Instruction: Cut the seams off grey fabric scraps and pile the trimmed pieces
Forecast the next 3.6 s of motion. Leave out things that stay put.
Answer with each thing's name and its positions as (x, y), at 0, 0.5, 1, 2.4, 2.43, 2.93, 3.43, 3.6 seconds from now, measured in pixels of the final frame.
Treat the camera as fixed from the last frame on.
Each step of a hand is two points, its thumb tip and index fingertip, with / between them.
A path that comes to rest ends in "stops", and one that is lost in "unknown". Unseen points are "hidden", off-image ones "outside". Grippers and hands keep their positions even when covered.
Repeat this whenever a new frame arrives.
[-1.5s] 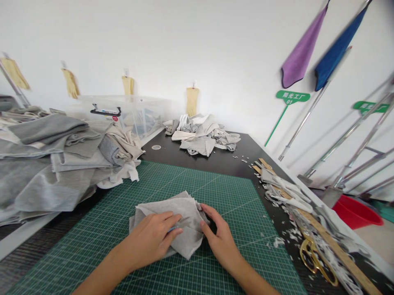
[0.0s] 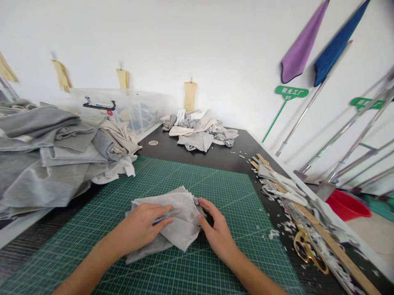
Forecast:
left hand: (171, 221)/(175, 208) (167, 214)/(169, 203) (168, 215)/(171, 207) stops

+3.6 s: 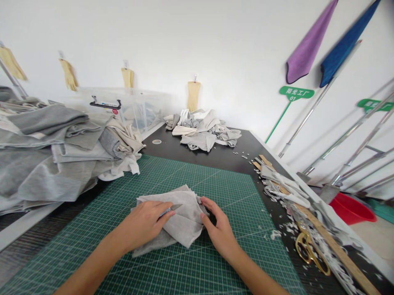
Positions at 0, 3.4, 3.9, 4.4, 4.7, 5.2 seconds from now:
blue thread snips: (168, 211) hidden (167, 213) (170, 218) (170, 220) (169, 208)

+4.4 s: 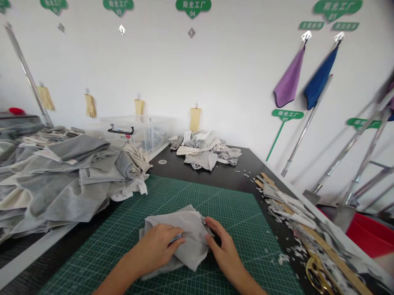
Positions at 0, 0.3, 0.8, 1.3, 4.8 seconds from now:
blue thread snips: (177, 238) (177, 241) (176, 228) (144, 223) hidden
left hand: (182, 241)/(185, 235) (183, 243)/(185, 240) (179, 231)/(182, 224) (146, 224)/(148, 217) unknown
right hand: (207, 235)/(206, 219) (207, 234)/(206, 219) (208, 233)/(207, 219) (188, 239)/(195, 201) (207, 167)/(207, 165)

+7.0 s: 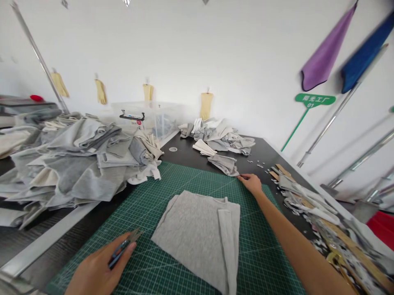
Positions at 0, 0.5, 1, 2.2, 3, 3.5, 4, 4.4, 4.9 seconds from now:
blue thread snips: (125, 247) (124, 249) (127, 247) (212, 217) (205, 228) (208, 233) (208, 234) (207, 236) (209, 244)
left hand: (132, 248)/(130, 236) (133, 249)/(131, 235) (133, 253)/(132, 236) (218, 225)/(220, 213) (207, 232)/(212, 225) (211, 238)/(213, 232) (210, 241)/(213, 233) (210, 242)/(213, 235) (212, 251)/(216, 243)
right hand: (239, 177)/(242, 177) (257, 178)/(258, 181) (315, 224)/(313, 227) (227, 241)/(227, 215) (227, 235)/(226, 214) stops

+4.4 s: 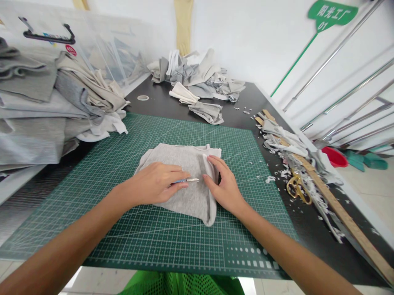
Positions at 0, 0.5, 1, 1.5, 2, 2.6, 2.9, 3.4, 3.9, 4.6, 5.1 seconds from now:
blue thread snips: (184, 181) (186, 187) (190, 203) (190, 207) (192, 211) (184, 190) (180, 177) (171, 168) (163, 164) (179, 194) (187, 198)
left hand: (186, 186)/(191, 179) (188, 193)/(194, 185) (189, 211)/(197, 202) (188, 212)/(196, 205) (189, 217)/(198, 208) (185, 197)/(189, 188) (183, 185)/(186, 173) (175, 174)/(175, 165) (169, 168)/(169, 162) (185, 201)/(191, 189) (186, 204)/(193, 196)

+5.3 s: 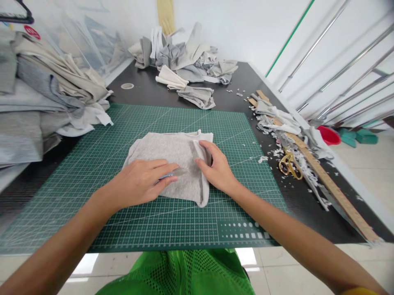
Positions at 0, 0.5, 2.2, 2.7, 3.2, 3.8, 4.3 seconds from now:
blue thread snips: (172, 174) (181, 181) hidden (148, 151) (136, 170) (161, 197) (183, 194)
left hand: (174, 181)/(180, 170) (182, 189)/(189, 176) unknown

